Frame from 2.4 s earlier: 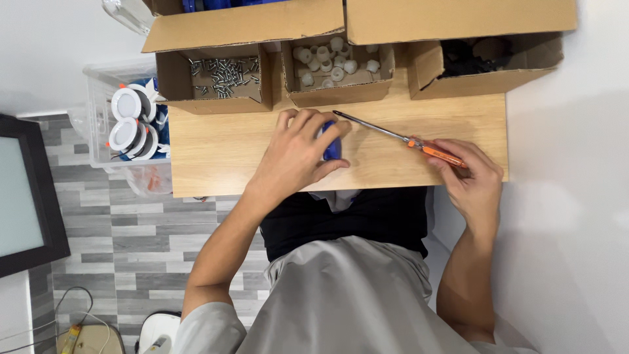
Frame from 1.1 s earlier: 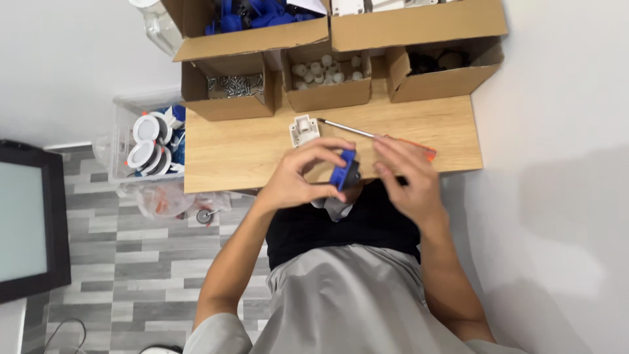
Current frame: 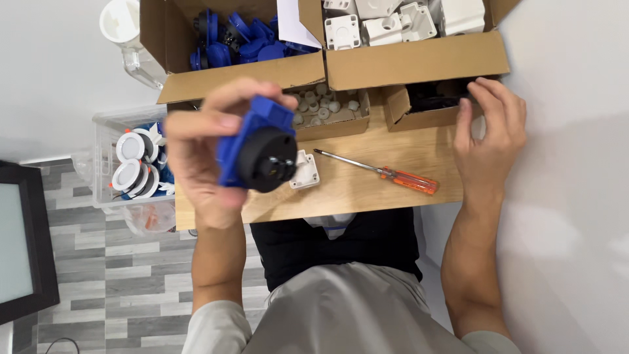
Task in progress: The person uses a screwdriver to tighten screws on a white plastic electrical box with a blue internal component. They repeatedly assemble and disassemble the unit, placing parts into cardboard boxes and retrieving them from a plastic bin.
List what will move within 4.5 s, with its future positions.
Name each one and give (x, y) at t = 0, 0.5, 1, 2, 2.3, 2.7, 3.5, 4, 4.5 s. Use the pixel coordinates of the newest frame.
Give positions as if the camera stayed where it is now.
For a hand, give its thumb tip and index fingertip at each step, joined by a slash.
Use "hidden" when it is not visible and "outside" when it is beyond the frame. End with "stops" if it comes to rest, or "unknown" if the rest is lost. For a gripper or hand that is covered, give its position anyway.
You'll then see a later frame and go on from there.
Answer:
blue socket with hinged lid and black back: (258, 146) outside outside (222, 8) outside (221, 0) outside outside outside
orange-handled screwdriver: (378, 171) (373, 167) (450, 83) (368, 55) (366, 51) (361, 51) (347, 44) (343, 52) (344, 43)
left hand: (235, 192)/(233, 128) outside outside outside outside outside outside outside outside
right hand: (471, 97)/(470, 86) (362, 166)/(354, 159) (458, 88)/(459, 62) (398, 44)/(337, 56) (385, 38)/(335, 49) (386, 37)/(327, 54) (345, 40)/(305, 45) (356, 36)/(301, 56) (375, 27)/(296, 49)

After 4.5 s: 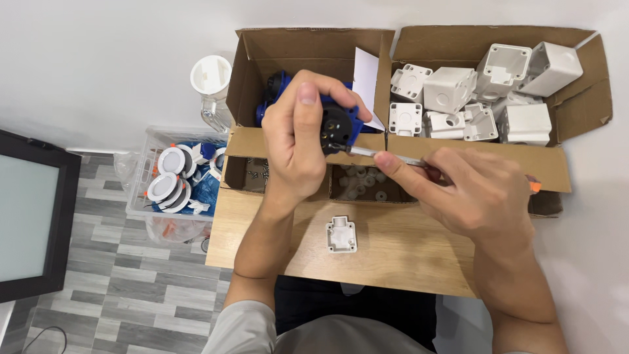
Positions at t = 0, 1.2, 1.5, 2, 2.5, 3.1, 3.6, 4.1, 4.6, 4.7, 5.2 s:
blue socket with hinged lid and black back: (336, 126) (280, 75) (316, 90) (349, 105) (415, 124) (419, 143) (406, 157) (400, 161) (403, 157) (404, 155) (413, 159)
orange-handled screwdriver: (428, 165) (525, 147) (509, 153) (476, 144) (470, 168) (472, 170) (515, 155) (514, 128) (508, 151) (502, 161) (482, 180)
left hand: (308, 91)/(350, 104) (272, 93)/(262, 36) (350, 130)/(281, 48) (371, 136)/(364, 63) (408, 132)/(441, 86) (402, 116)/(440, 106) (395, 112)/(449, 131) (393, 112)/(456, 122) (394, 114)/(454, 108) (392, 115)/(453, 106) (406, 124)/(454, 108)
right hand: (456, 149)/(378, 156) (511, 132)/(504, 106) (494, 134)/(484, 117) (456, 139)/(461, 115) (397, 169)/(441, 117) (415, 171)/(436, 126) (507, 150)/(503, 186) (501, 132)/(471, 152) (503, 160)/(456, 141) (482, 174)/(450, 136) (397, 194)/(438, 135)

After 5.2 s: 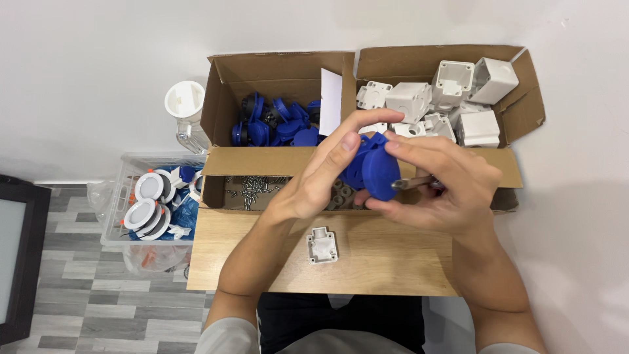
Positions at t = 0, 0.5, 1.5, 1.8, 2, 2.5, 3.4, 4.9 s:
blue socket with hinged lid and black back: (371, 167) (369, 165) (368, 164) (368, 155) (369, 150) (376, 156) (376, 148) (383, 153)
orange-handled screwdriver: (432, 181) (426, 179) (418, 179) (440, 173) (451, 164) (445, 166) (453, 172) (447, 169)
left hand: (357, 136)/(402, 120) (358, 140)/(401, 121) (358, 145)/(399, 121) (365, 157)/(389, 114) (379, 171)/(384, 111) (390, 187)/(383, 122) (373, 170)/(370, 117) (388, 184)/(375, 131)
right hand: (362, 200)/(391, 144) (352, 193)/(391, 148) (351, 204)/(388, 148) (371, 194)/(399, 137) (414, 167)/(414, 125) (406, 151)/(409, 132) (415, 153)/(419, 128) (413, 157)/(414, 124)

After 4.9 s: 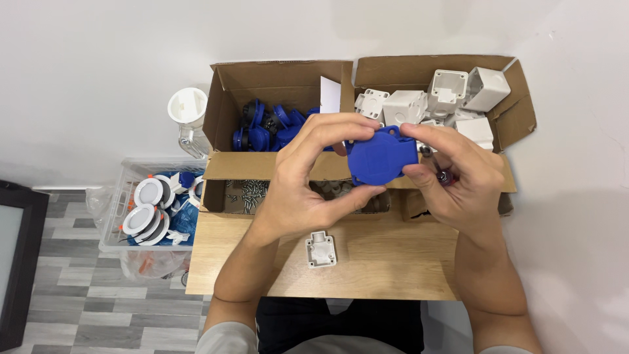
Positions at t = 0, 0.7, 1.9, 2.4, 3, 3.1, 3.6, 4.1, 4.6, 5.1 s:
blue socket with hinged lid and black back: (380, 157) (382, 159) (380, 160) (380, 160) (380, 160) (381, 160) (373, 161) (260, 93) hidden hidden
orange-handled screwdriver: (442, 173) (443, 173) (442, 175) (441, 175) (441, 175) (442, 175) (440, 175) (355, 230) (340, 242) (347, 225)
white plastic electrical box: (320, 250) (320, 250) (320, 250) (320, 250) (320, 250) (320, 250) (320, 250) (320, 250) (317, 251) (309, 235)
left hand: (385, 187)/(373, 135) (388, 190)/(374, 138) (387, 189)/(377, 144) (388, 190)/(378, 145) (388, 191)/(378, 147) (388, 191)/(378, 147) (379, 186)/(372, 133) (289, 104)/(245, 75) (285, 95)/(265, 88) (296, 118)/(280, 108)
right hand: (410, 161)/(410, 129) (411, 163)/(408, 131) (410, 163)/(407, 133) (408, 163)/(406, 132) (409, 164)/(407, 133) (410, 163)/(407, 135) (409, 166)/(406, 132) (330, 258)/(321, 232) (329, 280)/(310, 242) (335, 257)/(309, 217)

